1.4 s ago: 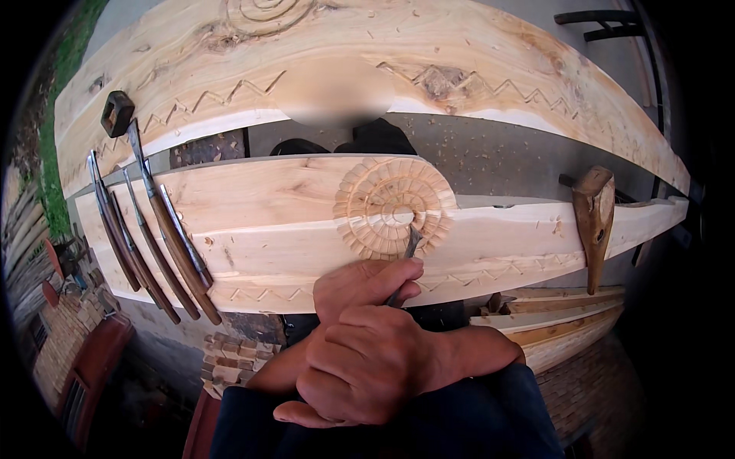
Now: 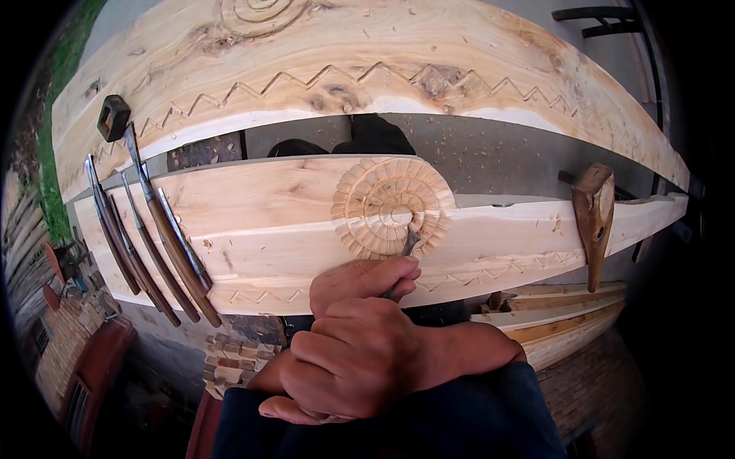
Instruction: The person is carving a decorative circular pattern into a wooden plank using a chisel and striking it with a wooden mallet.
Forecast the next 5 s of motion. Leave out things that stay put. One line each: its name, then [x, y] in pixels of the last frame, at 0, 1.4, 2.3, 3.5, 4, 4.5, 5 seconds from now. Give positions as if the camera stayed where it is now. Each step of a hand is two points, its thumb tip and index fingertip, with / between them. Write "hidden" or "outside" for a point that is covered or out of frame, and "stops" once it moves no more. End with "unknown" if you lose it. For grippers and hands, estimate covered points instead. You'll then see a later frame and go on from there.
steel carving chisel with wooden handle: [392, 291] [379, 301] [373, 286] [374, 267] [372, 269] [377, 264] [373, 262]
left hand: [406, 286]/[412, 261] [411, 289]/[402, 267] [390, 281]/[379, 252] [356, 297]/[366, 246] [341, 291]/[349, 252] [358, 309]/[371, 254] [368, 296]/[369, 254]
right hand: [267, 396]/[323, 372] [260, 426]/[319, 384] [242, 404]/[305, 369] [222, 371]/[261, 280] [208, 369]/[311, 244] [228, 376]/[284, 252] [223, 372]/[286, 346]

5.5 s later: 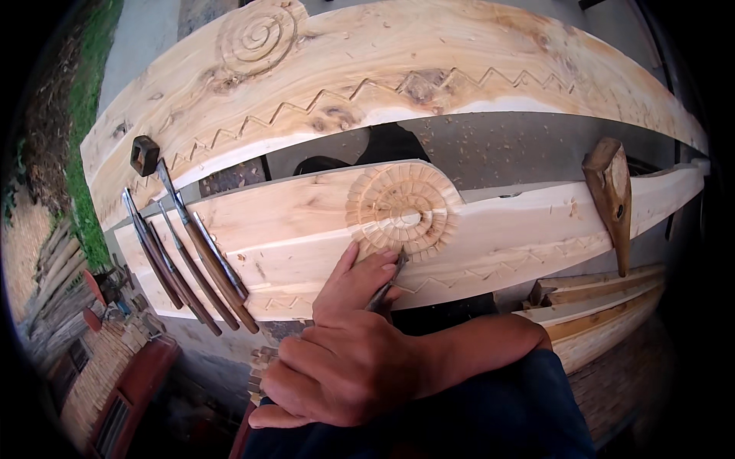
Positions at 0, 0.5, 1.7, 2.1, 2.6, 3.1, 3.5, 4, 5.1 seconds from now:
steel carving chisel with wooden handle: [377, 299] [382, 276] [381, 261] [386, 246] [383, 261] [381, 260] [384, 253] [351, 280] [363, 248]
left hand: [389, 287]/[377, 244] [385, 277]/[375, 238] [387, 263]/[379, 233] [387, 260]/[383, 235] [386, 256]/[384, 235] [383, 246]/[382, 228] [383, 247]/[383, 232] [362, 261]/[367, 249] [367, 238]/[368, 227]
right hand: [257, 409]/[297, 373] [240, 369]/[297, 342] [222, 347]/[274, 317] [200, 307]/[263, 287] [215, 339]/[275, 317] [250, 342]/[234, 308] [227, 303]/[276, 297] [219, 370]/[254, 342] [198, 285]/[234, 270]

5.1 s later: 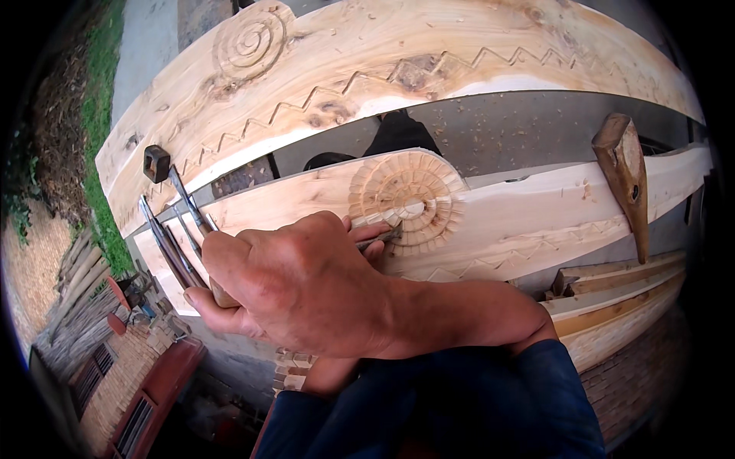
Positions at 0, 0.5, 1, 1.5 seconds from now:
steel carving chisel with wooden handle: [362, 244] [364, 243] [385, 233] [467, 287]
left hand: [369, 233]/[371, 223] [375, 235]/[371, 216] [380, 247]/[370, 219] [442, 262]/[443, 238]
right hand: [202, 291]/[233, 275] [207, 299]/[237, 273] [207, 272]/[243, 253] [540, 409]/[516, 377]

